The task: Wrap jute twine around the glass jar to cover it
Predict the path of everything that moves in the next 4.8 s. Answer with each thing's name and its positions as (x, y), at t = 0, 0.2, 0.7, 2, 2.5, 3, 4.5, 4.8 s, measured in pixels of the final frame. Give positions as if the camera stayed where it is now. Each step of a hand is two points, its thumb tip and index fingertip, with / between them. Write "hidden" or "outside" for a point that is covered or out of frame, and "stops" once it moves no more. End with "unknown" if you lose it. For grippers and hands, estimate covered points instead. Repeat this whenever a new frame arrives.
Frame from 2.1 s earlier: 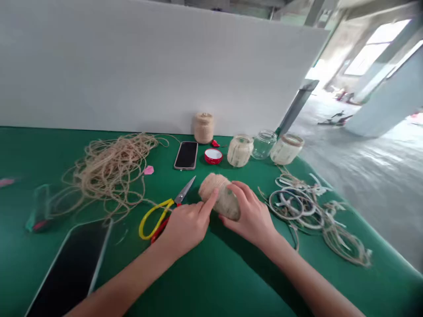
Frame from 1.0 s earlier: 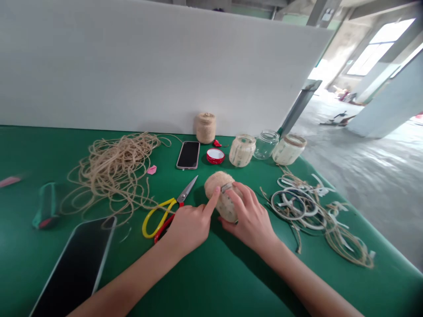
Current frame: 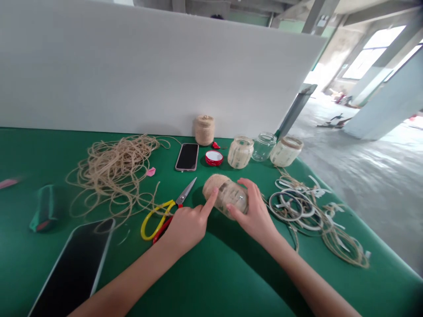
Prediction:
left hand: (198, 213)/(216, 191) (202, 214)/(216, 190) (199, 211)/(217, 190) (207, 216)/(218, 193) (204, 215)/(218, 194) stops
right hand: (231, 204)/(239, 182) (221, 218)/(232, 186) (229, 213)/(232, 188) (224, 219)/(227, 190) (224, 215)/(236, 183) (234, 196)/(242, 179) (235, 199)/(242, 179) (228, 217)/(229, 185)

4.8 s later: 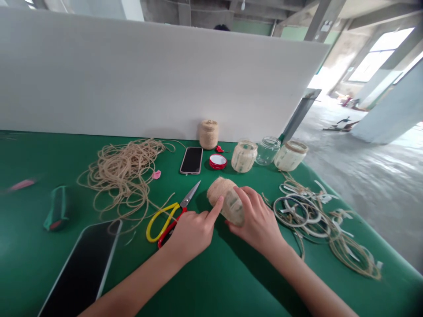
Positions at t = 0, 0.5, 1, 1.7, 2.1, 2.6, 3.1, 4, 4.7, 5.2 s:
right hand: (231, 221)/(232, 189) (233, 211)/(243, 184) (243, 200)/(246, 183) (235, 214)/(245, 184) (243, 198)/(245, 186) (227, 222)/(234, 187) (234, 206)/(248, 179) (238, 201)/(239, 191) (233, 219)/(230, 193) (230, 221)/(230, 192)

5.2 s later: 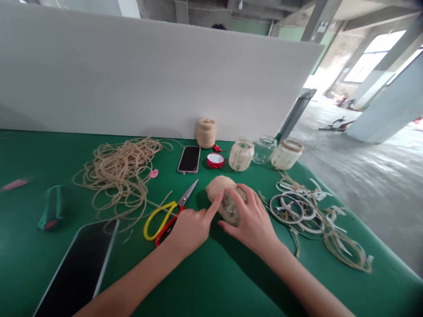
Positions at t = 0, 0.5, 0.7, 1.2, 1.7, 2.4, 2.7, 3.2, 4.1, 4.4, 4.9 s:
right hand: (227, 218)/(227, 190) (229, 210)/(232, 185) (230, 208)/(232, 184) (229, 207)/(232, 185) (230, 207)/(233, 185) (227, 213)/(240, 184) (232, 202)/(243, 182) (233, 206)/(238, 183) (230, 204)/(240, 182) (224, 221)/(228, 189) (229, 207)/(239, 183)

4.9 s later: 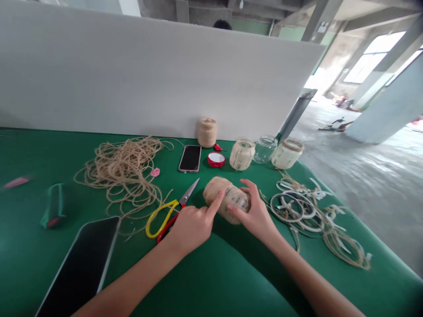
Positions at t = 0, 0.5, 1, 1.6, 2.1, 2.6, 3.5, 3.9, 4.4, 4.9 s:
right hand: (230, 206)/(241, 182) (226, 219)/(233, 191) (235, 201)/(243, 183) (229, 213)/(233, 186) (233, 201)/(243, 181) (229, 215)/(234, 189) (228, 216)/(227, 189) (230, 211)/(231, 187) (230, 214)/(236, 186) (228, 208)/(240, 183)

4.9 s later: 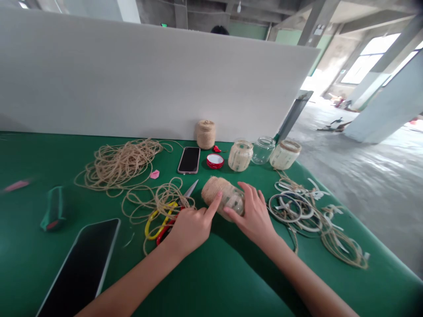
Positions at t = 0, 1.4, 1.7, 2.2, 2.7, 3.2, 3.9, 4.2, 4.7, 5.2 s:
right hand: (226, 209)/(238, 184) (227, 213)/(236, 187) (230, 204)/(241, 184) (225, 215)/(237, 187) (227, 210)/(236, 189) (236, 200)/(239, 185) (227, 216)/(229, 187) (227, 211)/(238, 182) (226, 214)/(241, 179) (229, 220)/(226, 191)

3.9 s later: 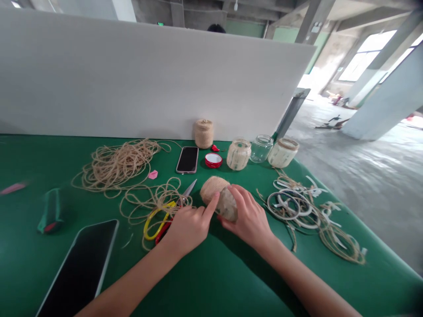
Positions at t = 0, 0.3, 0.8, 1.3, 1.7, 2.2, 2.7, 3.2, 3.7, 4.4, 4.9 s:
right hand: (225, 215)/(227, 187) (225, 210)/(237, 181) (224, 213)/(239, 178) (227, 219)/(224, 190) (225, 215)/(227, 187) (228, 204)/(233, 186) (233, 198)/(240, 179) (229, 211)/(231, 185) (222, 211)/(232, 190) (223, 210)/(229, 184) (225, 209)/(224, 184)

